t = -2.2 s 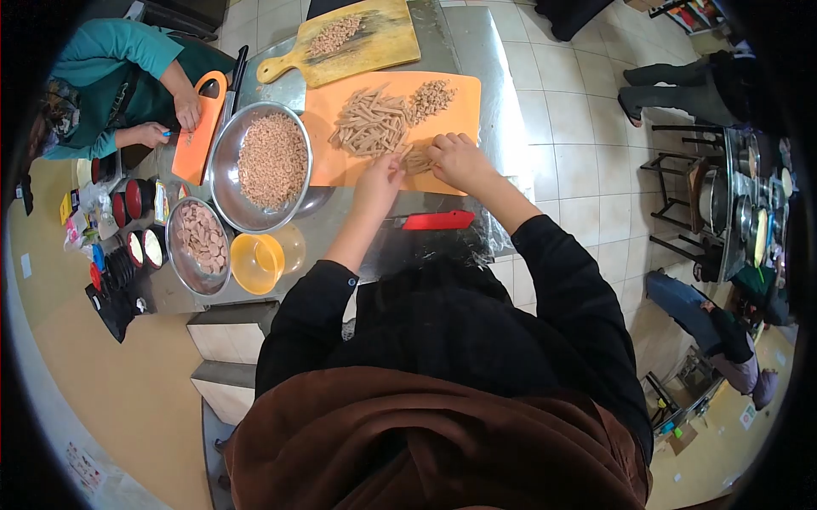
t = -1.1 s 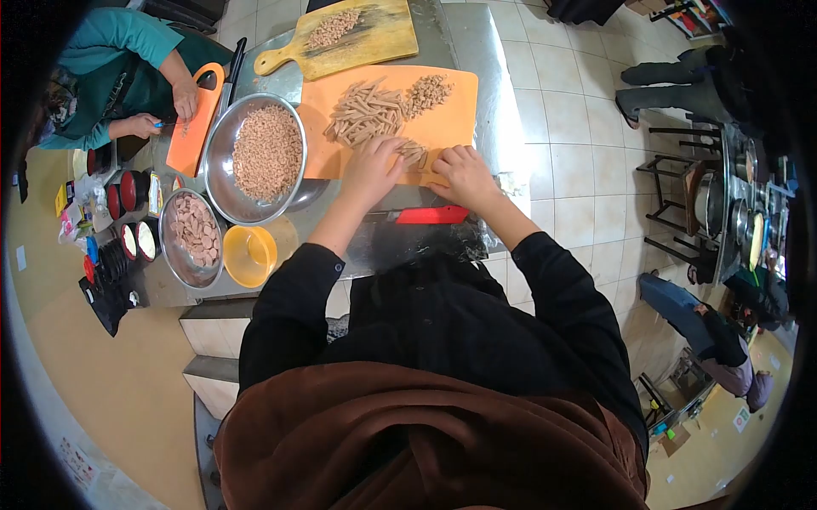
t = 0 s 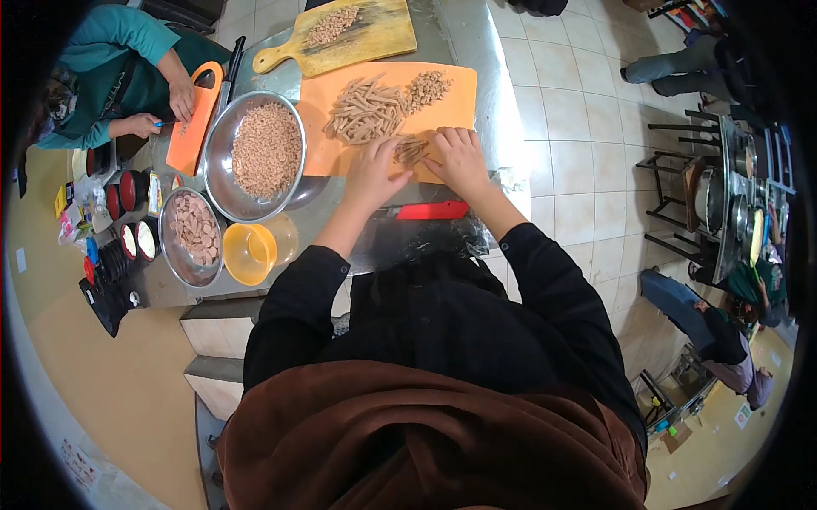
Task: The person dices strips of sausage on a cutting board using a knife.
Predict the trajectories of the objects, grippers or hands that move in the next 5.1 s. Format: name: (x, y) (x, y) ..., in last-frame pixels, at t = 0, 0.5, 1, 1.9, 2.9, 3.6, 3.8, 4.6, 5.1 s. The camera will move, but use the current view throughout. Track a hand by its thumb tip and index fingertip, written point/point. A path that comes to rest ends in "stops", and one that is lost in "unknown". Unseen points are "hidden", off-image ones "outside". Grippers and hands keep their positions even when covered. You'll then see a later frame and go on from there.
red-handled knife: (415, 212) (415, 212) (415, 212) (415, 212) (413, 213) (443, 167) (435, 168) (438, 176) (429, 165)
left hand: (406, 168)/(398, 142) (408, 168)/(410, 144) (410, 167)/(409, 145) (389, 161)/(380, 135) (416, 164)/(413, 150) stops
right hand: (428, 158)/(428, 138) (424, 158)/(418, 141) (423, 158)/(420, 140) (425, 146)/(423, 126) (427, 227)/(412, 209) (441, 200)/(443, 168) (436, 201)/(437, 169) (442, 213)/(442, 183) (433, 197)/(432, 168)

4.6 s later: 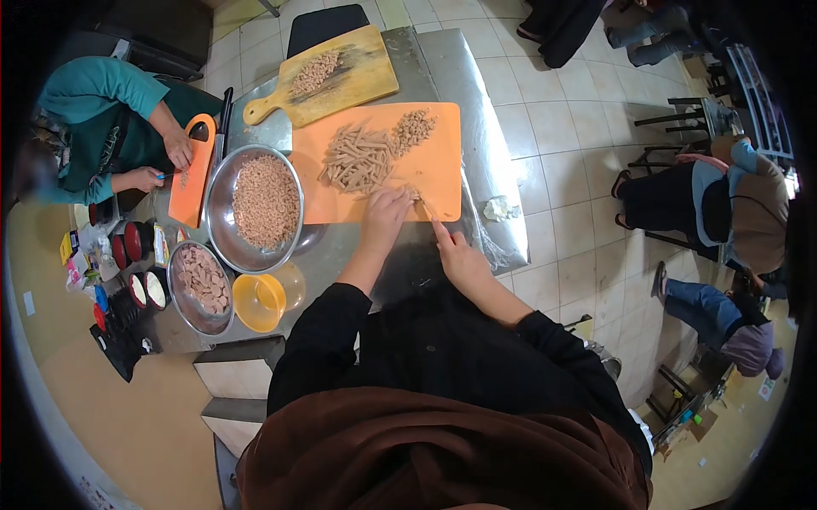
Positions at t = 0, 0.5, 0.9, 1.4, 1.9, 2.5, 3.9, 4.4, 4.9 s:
right hand: (440, 249)/(437, 220) (430, 235)/(426, 207) (435, 242)/(431, 212) (432, 239)/(427, 209) (434, 241)/(425, 208) (435, 242)/(432, 213) (433, 244)/(426, 214) (429, 242)/(421, 209) (439, 252)/(433, 220)

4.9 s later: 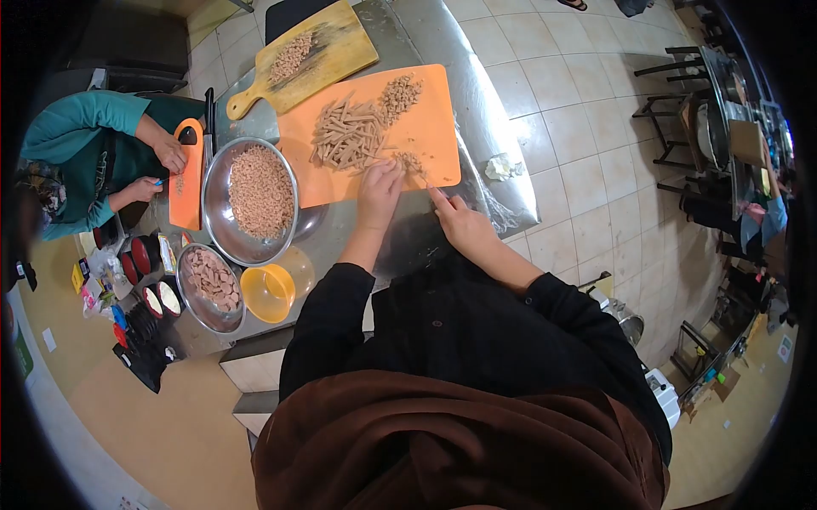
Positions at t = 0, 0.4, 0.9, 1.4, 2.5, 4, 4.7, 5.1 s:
right hand: (443, 218)/(432, 186) (433, 214)/(421, 183) (440, 221)/(428, 188) (432, 217)/(419, 185) (437, 219)/(425, 187) (427, 218)/(417, 187) (430, 214)/(415, 185) (440, 225)/(430, 197)

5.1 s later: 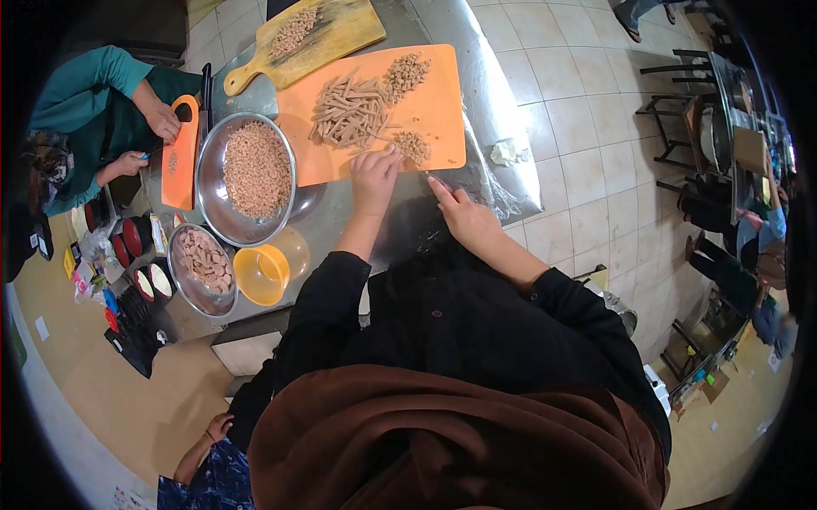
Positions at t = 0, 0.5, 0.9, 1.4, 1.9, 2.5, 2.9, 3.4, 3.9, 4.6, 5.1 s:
red-handled knife: (430, 178) (421, 168) (416, 170) (410, 165) (422, 173) (414, 168) (425, 165) (416, 170) (416, 169) (415, 169) (408, 164)
right hand: (443, 208)/(433, 179) (432, 200)/(424, 168) (429, 201)/(418, 169) (421, 193)/(414, 163) (430, 200)/(421, 170) (425, 199)/(417, 167) (433, 193)/(428, 160) (425, 194)/(416, 165) (434, 198)/(418, 167) (429, 197)/(418, 170) (423, 190)/(412, 163)

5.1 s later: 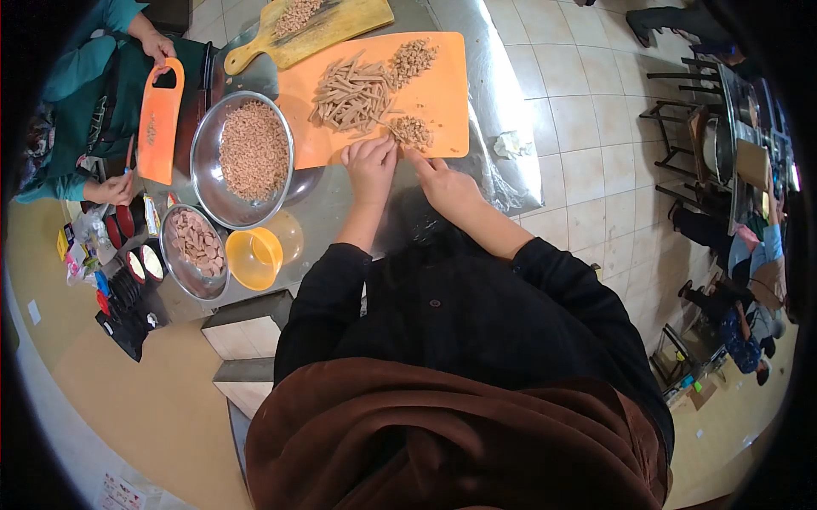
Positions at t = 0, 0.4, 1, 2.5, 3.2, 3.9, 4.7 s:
red-handled knife: (410, 150) (425, 163) (416, 157) (409, 153) (414, 159) (412, 158) (424, 164)
right hand: (424, 178)/(414, 149) (439, 195)/(430, 164) (427, 188)/(419, 158) (423, 180)/(412, 149) (426, 188)/(415, 158) (421, 186)/(413, 156) (439, 196)/(429, 165)

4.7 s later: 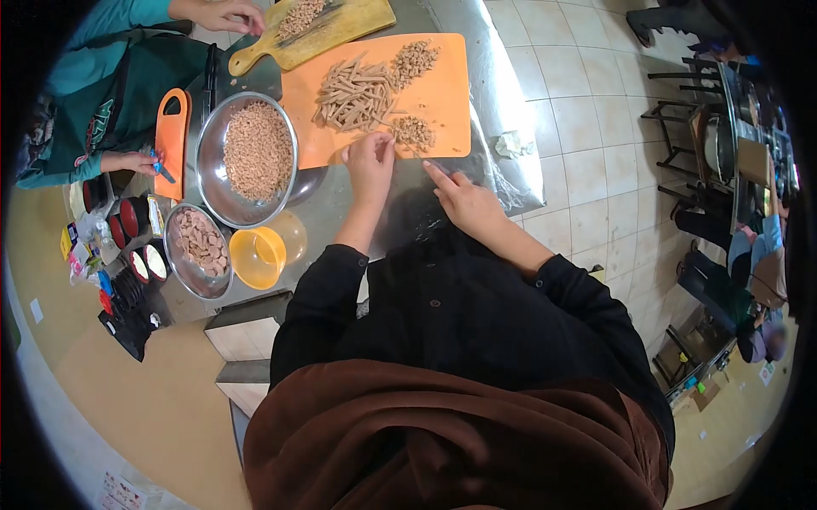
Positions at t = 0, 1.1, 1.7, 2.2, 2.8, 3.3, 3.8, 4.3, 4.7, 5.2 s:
red-handled knife: (426, 163) (472, 165) (471, 164) (464, 164) (459, 163) (406, 161) (397, 182) (376, 188) (388, 190) (388, 190)
left hand: (393, 142)/(386, 137) (416, 128)/(412, 124) (415, 124)/(411, 120) (404, 127)/(405, 123) (355, 130)/(356, 130) (338, 151)/(353, 170) (320, 172)/(337, 198) (318, 190)/(322, 205) (327, 187)/(333, 197) (328, 189)/(336, 195)
right hand: (441, 195)/(432, 164) (480, 192)/(489, 168) (477, 190)/(487, 166) (471, 188)/(479, 165) (471, 178)/(474, 161) (421, 177)/(422, 157) (411, 199)/(407, 172) (388, 199)/(386, 176) (396, 161)/(386, 142) (401, 147)/(396, 139)

